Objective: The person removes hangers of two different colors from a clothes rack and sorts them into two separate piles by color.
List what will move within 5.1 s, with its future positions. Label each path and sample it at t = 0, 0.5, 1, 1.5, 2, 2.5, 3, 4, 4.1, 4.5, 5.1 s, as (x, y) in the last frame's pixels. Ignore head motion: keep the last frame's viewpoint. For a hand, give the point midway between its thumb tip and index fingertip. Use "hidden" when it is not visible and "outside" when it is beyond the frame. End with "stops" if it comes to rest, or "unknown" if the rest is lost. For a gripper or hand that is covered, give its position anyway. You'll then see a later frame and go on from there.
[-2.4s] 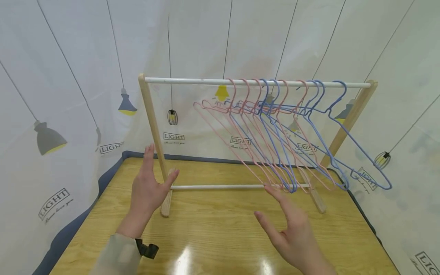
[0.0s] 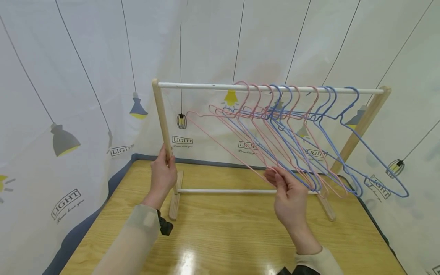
pink wire hanger: (234, 139) (238, 137) (250, 138) (255, 157) (255, 189) (238, 235) (230, 246) (225, 254) stops
right hand: (271, 168) (278, 165) (294, 168) (306, 186) (310, 207) (293, 233) (280, 242) (289, 194) (288, 190) (279, 176) (277, 168)

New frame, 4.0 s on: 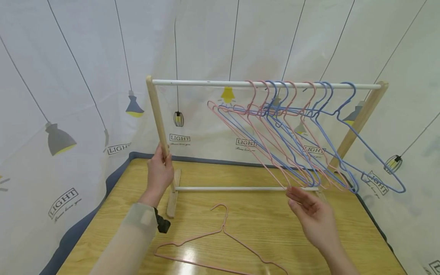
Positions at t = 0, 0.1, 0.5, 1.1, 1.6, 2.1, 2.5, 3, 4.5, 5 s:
pink wire hanger: (248, 135) (248, 135) (248, 135) (246, 134) (243, 134) (249, 130) (250, 136) (251, 167) (222, 245) (221, 249)
right hand: (286, 191) (285, 187) (276, 173) (273, 165) (281, 160) (290, 156) (296, 164) (297, 188) (267, 245) (269, 238)

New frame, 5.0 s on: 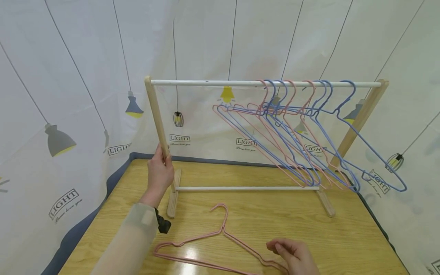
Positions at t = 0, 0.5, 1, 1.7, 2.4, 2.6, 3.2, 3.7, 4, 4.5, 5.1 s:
pink wire hanger: (259, 136) (259, 136) (259, 136) (255, 136) (253, 136) (249, 139) (250, 141) (250, 139) (253, 135) (252, 135) (249, 145)
right hand: (269, 238) (290, 205) (305, 180) (297, 170) (290, 167) (292, 167) (298, 162) (301, 157) (304, 155) (307, 155) (308, 166)

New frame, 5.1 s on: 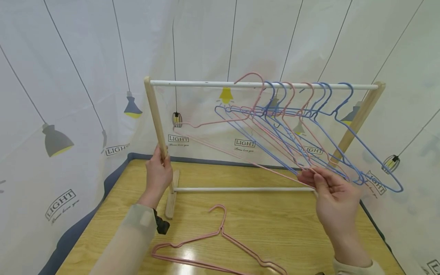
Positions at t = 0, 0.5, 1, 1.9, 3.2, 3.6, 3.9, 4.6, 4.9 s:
pink wire hanger: (248, 146) (246, 164) (242, 183) (226, 231) (224, 244) stops
right hand: (307, 167) (303, 184) (298, 198) (280, 236) (275, 232) (296, 197) (296, 183) (291, 171) (294, 169)

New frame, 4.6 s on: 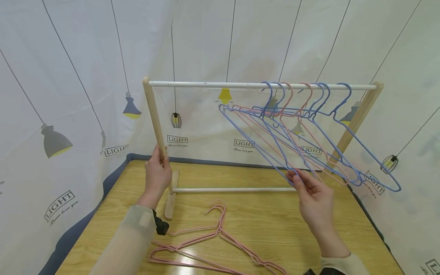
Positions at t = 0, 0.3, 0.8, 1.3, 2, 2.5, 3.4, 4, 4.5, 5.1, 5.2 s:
blue wire hanger: (259, 137) (257, 138) (256, 140) (260, 136) (263, 141) (263, 169) (262, 206) (279, 217) (292, 226) (293, 233) (292, 237)
right hand: (290, 171) (293, 169) (300, 164) (308, 160) (319, 165) (318, 188) (312, 216) (326, 227) (341, 232) (345, 235) (347, 231)

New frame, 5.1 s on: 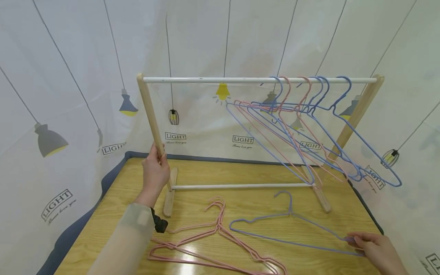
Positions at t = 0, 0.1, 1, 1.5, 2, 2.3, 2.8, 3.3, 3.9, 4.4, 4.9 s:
blue wire hanger: (270, 134) (270, 134) (270, 134) (270, 134) (271, 134) (269, 135) (268, 139) (273, 130) (277, 138) (270, 155) (263, 177)
right hand: (344, 230) (347, 227) (327, 193) (313, 179) (300, 171) (305, 165) (314, 160) (324, 154) (330, 166) (322, 178) (313, 195)

